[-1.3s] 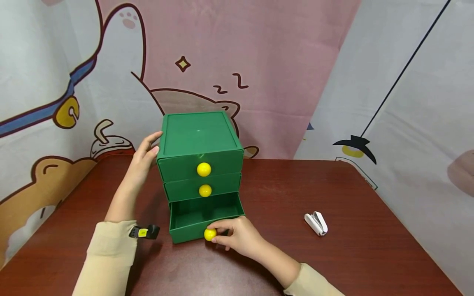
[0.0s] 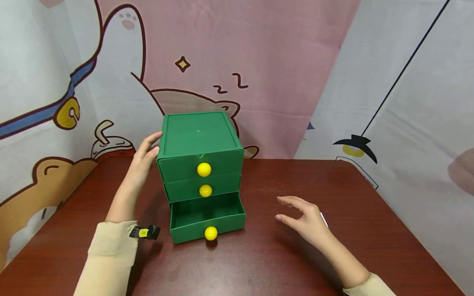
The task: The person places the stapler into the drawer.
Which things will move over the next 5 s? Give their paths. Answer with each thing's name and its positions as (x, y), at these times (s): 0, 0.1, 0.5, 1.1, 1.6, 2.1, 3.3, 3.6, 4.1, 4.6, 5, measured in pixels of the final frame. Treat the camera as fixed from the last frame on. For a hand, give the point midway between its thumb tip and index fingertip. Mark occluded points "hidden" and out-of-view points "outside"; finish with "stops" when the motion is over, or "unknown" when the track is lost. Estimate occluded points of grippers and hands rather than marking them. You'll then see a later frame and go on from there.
small white stapler: (324, 220) (324, 220) (324, 220) (324, 220) (317, 222) (318, 221) (302, 209) (290, 209) (262, 206) (241, 205) (232, 204)
right hand: (282, 209) (289, 207) (309, 206) (320, 213) (320, 221) (320, 221) (304, 208) (291, 209) (264, 207) (243, 206) (234, 203)

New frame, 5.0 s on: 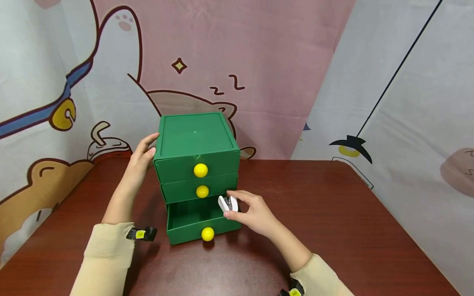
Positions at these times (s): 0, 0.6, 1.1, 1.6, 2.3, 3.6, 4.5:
small white stapler: (228, 205) (225, 205) (222, 205) (214, 209) stops
green drawer with yellow knob: (205, 222) (205, 222) (205, 222) (205, 222) (205, 222) (204, 222) (202, 210)
right hand: (231, 204) (226, 204) (221, 204) (222, 204) (222, 208) (211, 238) (209, 220)

